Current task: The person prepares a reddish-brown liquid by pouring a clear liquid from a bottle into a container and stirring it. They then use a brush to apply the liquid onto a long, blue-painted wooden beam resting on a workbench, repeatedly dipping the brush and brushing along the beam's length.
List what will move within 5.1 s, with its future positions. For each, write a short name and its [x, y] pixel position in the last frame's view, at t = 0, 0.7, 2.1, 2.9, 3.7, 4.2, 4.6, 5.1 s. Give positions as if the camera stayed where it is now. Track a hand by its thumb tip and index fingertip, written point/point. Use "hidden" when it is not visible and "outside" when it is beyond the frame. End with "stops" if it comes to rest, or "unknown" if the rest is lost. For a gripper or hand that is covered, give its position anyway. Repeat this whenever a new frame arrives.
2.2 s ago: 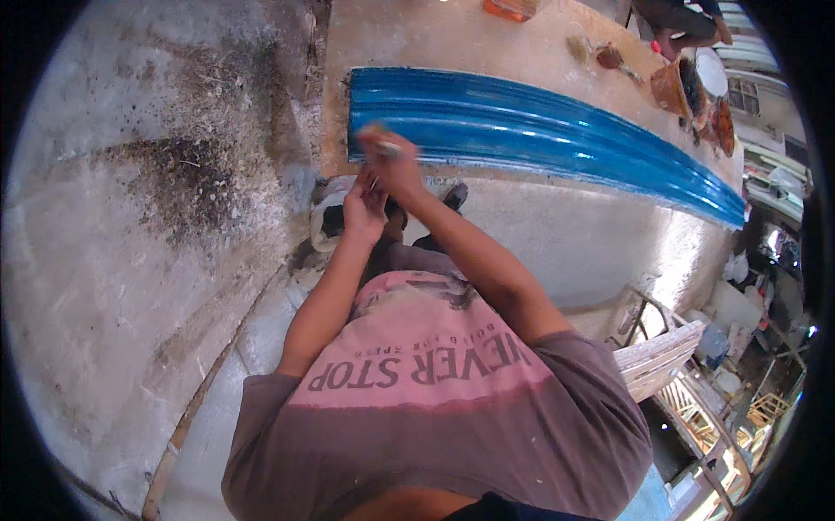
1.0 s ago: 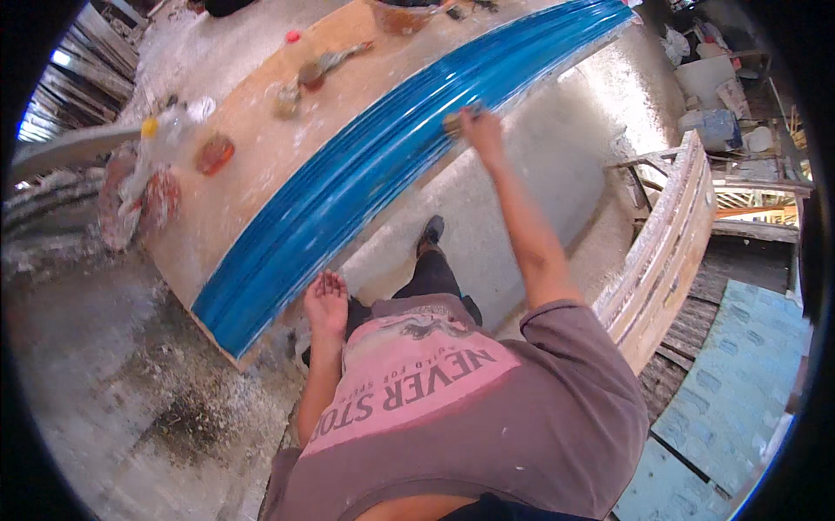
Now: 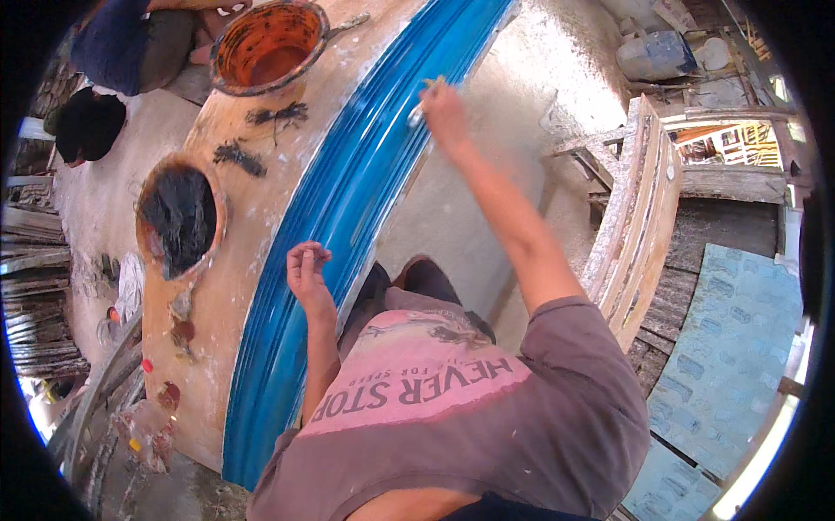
wooden-handled paintbrush: [423, 102] [467, 22] outside outside [347, 215] [267, 395] [259, 468] [253, 467]
left hand: [308, 251]/[312, 247] [378, 83]/[380, 82] outside [480, 40]/[473, 46] [358, 304]/[354, 302] [304, 427]/[304, 420] [296, 473]/[295, 467] [297, 471]/[297, 466]
right hand: [424, 100]/[426, 100] [471, 24]/[468, 21] outside outside [337, 228]/[334, 230] [264, 405]/[262, 401] [261, 474]/[259, 472] [250, 469]/[250, 464]

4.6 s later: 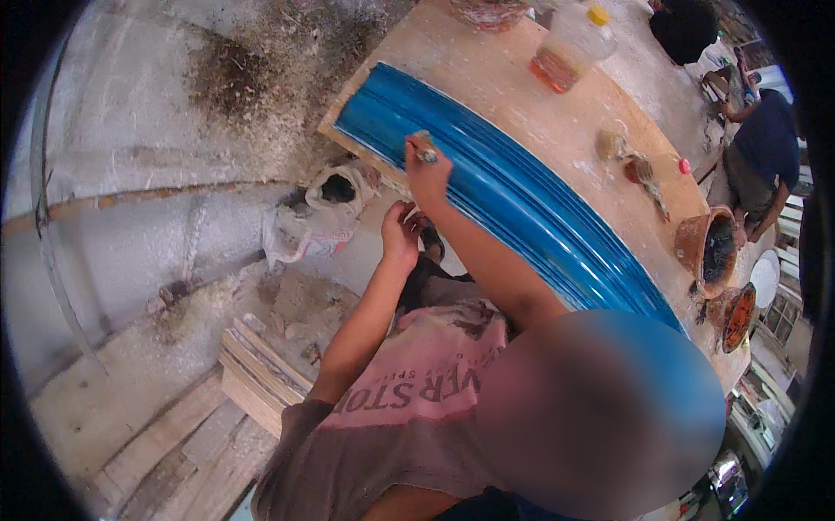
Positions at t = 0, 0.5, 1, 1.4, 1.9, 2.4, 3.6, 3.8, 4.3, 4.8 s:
wooden-handled paintbrush: [423, 147] [421, 133] [650, 338] [637, 339] [660, 334] [692, 380] [593, 224] [624, 207] [653, 220] [689, 263]
left hand: [400, 204]/[405, 201] [374, 188]/[379, 189] [414, 183]/[418, 188] [475, 205]/[473, 207] [581, 210]/[570, 197] [626, 286]/[624, 276] [520, 274]/[510, 263] [479, 268]/[470, 258] [513, 233]/[507, 223] [575, 247]/[569, 237]
right hand: [408, 144]/[410, 140] [419, 127]/[423, 129] [650, 336]/[652, 336] [641, 335]/[638, 331] [661, 330]/[662, 325] [693, 379]/[693, 378] [593, 222]/[587, 210] [624, 198]/[618, 192] [666, 221]/[659, 215] [716, 294]/[711, 285]

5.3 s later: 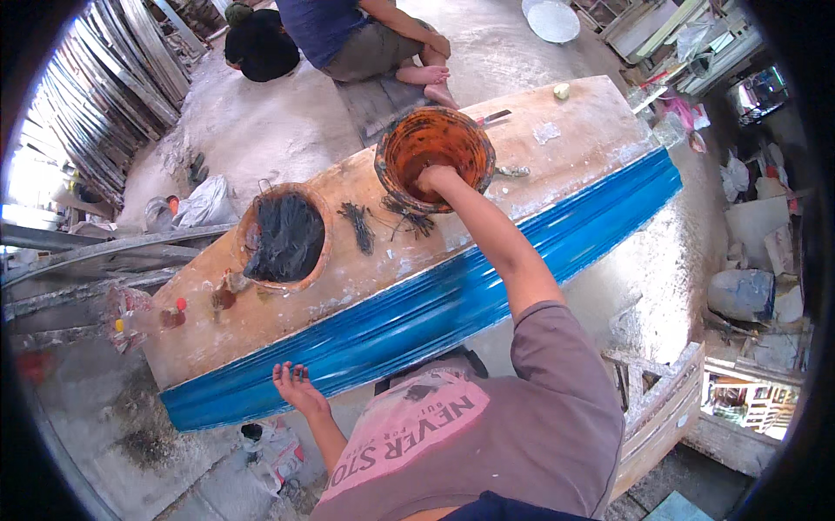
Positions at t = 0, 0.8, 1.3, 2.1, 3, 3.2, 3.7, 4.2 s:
left hand: [284, 367]/[279, 364] [290, 362]/[284, 359] [333, 303]/[332, 296] [729, 303]/[730, 284] [764, 241]/[761, 244] [771, 229]/[768, 234] [750, 175]/[747, 176] [766, 180]/[764, 184]
right hand: [421, 181]/[429, 176] [444, 121]/[455, 138] [467, 161]/[476, 169] [731, 345]/[741, 320] [766, 236]/[767, 236] [769, 230]/[768, 230] [761, 210]/[762, 211] [770, 178]/[770, 179]

